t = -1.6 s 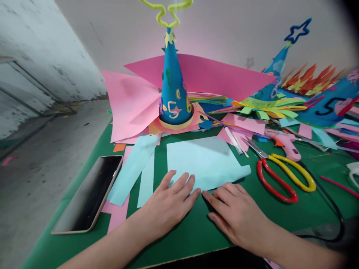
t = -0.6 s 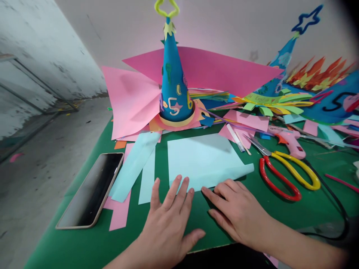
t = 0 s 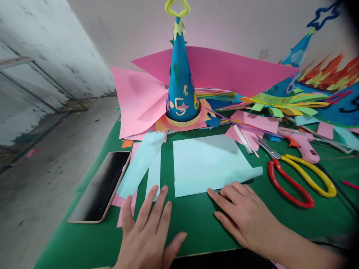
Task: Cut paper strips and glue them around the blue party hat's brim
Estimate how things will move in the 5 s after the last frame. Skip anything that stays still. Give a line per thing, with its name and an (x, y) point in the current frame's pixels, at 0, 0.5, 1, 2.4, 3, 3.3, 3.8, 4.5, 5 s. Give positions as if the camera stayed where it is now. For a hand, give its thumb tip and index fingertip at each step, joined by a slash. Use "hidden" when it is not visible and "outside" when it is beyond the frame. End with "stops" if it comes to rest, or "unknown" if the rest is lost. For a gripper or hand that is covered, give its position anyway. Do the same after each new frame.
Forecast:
red and yellow scissors: (285, 166) (285, 166) (285, 166) (285, 166) (285, 166) (285, 166) (284, 163) (284, 166) (322, 209)
left hand: (188, 227)/(176, 206) (221, 237)/(210, 189) (219, 233)/(208, 187) (226, 256)/(216, 201) (215, 242)/(207, 196) (200, 230)/(195, 193) (240, 184)/(235, 177) (233, 179)/(232, 183) (233, 175)/(233, 180)
right hand: (218, 211)/(208, 194) (221, 209)/(212, 189) (245, 200)/(235, 183) (219, 241)/(203, 204) (268, 230)/(263, 198) (286, 226)/(276, 197) (298, 182)/(291, 166) (309, 168)/(303, 164) (340, 228)/(314, 189)

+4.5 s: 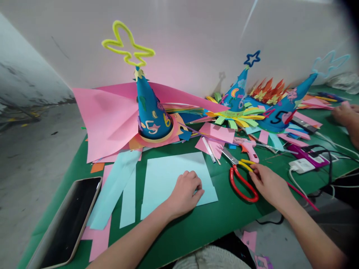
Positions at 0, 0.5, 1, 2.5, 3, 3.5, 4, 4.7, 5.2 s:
light blue paper sheet: (177, 182) (177, 181) (177, 181) (178, 181) (181, 182) stops
red and yellow scissors: (240, 170) (261, 200) (258, 203) (242, 206) (243, 206) (240, 206) (240, 206) (233, 208) (227, 210)
left hand: (200, 190)/(200, 193) (200, 187)/(199, 191) (200, 188)/(199, 192) (204, 208)/(216, 196) (215, 207)/(221, 194) (221, 207)/(222, 188) (201, 200)/(210, 195) unknown
right hand: (252, 171)/(250, 168) (267, 214)/(254, 188) (261, 223)/(251, 190) (249, 212)/(235, 191) (247, 211)/(234, 191) (245, 213)/(231, 192) (245, 212)/(231, 192) (237, 216)/(224, 195) (232, 220)/(223, 198)

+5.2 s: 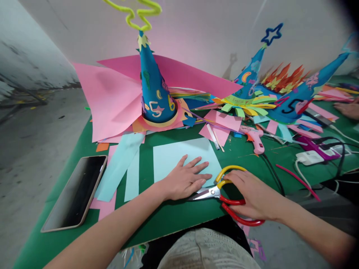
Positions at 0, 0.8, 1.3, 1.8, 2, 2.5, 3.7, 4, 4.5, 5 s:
light blue paper sheet: (186, 165) (185, 166) (186, 166) (190, 165) (191, 166) stops
red and yellow scissors: (227, 194) (223, 196) (224, 198) (216, 199) (216, 200) (212, 202) (215, 210) (233, 174) (237, 167) (240, 166)
light blue paper strip: hidden hidden hidden hidden hidden hidden (196, 187) (197, 185) (197, 184) (167, 153)
left hand: (205, 182)/(212, 179) (191, 184)/(200, 177) (194, 184)/(201, 177) (198, 184)/(204, 176) (199, 184)/(206, 176) (185, 186)/(193, 174) (185, 183)/(191, 174) (191, 186)/(183, 181) (194, 193)/(188, 186) (151, 167)/(153, 160)
right hand: (232, 202)/(224, 182) (229, 203)/(220, 183) (229, 204)/(219, 185) (224, 208)/(214, 187) (222, 208)/(212, 188) (218, 210)/(210, 190) (223, 220)/(212, 196) (232, 186)/(234, 171) (232, 174)/(235, 162) (234, 173)/(238, 162)

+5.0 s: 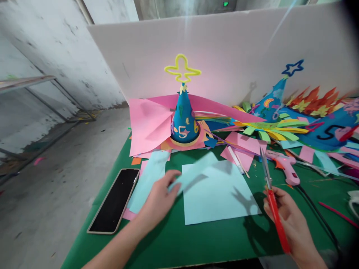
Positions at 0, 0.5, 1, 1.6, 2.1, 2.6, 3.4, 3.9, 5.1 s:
light blue paper sheet: (217, 191) (217, 191) (217, 191) (211, 191) (209, 187) (209, 188) (208, 188) (209, 189) (212, 189)
red and yellow scissors: (271, 196) (270, 194) (276, 187) stops
light blue paper strip: (192, 171) (150, 174) (149, 179) stops
left hand: (179, 184)/(180, 177) (176, 191)/(177, 182) (197, 221)/(205, 218) (191, 215)/(197, 219) (205, 223)/(213, 209) (221, 253)/(221, 212) (222, 251)/(219, 212) (228, 251)/(220, 210) (227, 248)/(223, 210)
right hand: (265, 203)/(267, 190) (269, 202)/(267, 189) (274, 194)/(282, 182) (241, 216)/(236, 218) (233, 198)/(233, 204) (234, 198)/(234, 204) (234, 195)/(236, 199) (236, 196)/(234, 193) (227, 234)/(217, 212)

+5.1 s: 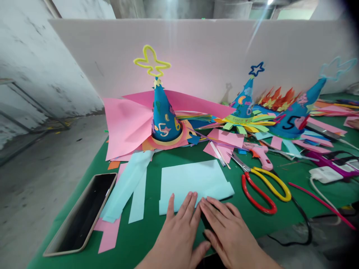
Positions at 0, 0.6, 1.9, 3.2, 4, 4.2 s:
light blue paper sheet: (194, 185) (195, 184) (182, 192) (182, 192) (187, 191) (184, 190)
left hand: (210, 243)/(206, 205) (208, 249)/(204, 205) (198, 257)/(193, 211) (192, 242)/(194, 210) (163, 259)/(155, 223) (194, 256)/(186, 213)
right hand: (210, 228)/(200, 207) (209, 230)/(201, 210) (203, 230)/(191, 215) (229, 220)/(220, 194) (214, 235)/(200, 212) (212, 236)/(198, 213)

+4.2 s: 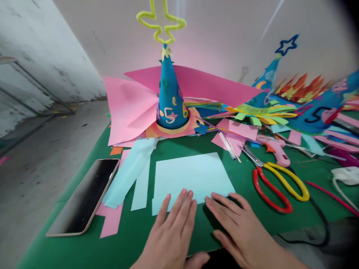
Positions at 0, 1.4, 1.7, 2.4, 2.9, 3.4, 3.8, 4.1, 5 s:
red and yellow scissors: (266, 173) (298, 193) (286, 208) (279, 213) (275, 211) (274, 211) (274, 213) (274, 213) (270, 212)
left hand: (200, 249)/(192, 205) (209, 188)/(208, 189) (207, 185)/(207, 192) (208, 186)/(207, 192) (208, 194)/(223, 192) (211, 199)/(224, 192) (212, 200)/(225, 192) (221, 202)/(232, 195) unknown
right hand: (219, 230)/(205, 206) (310, 197)/(297, 185) (298, 221)/(289, 195) (293, 225)/(275, 196) (285, 223)/(269, 195) (281, 222)/(266, 196) (281, 223)/(266, 198) (283, 223)/(268, 197) (277, 223)/(262, 198)

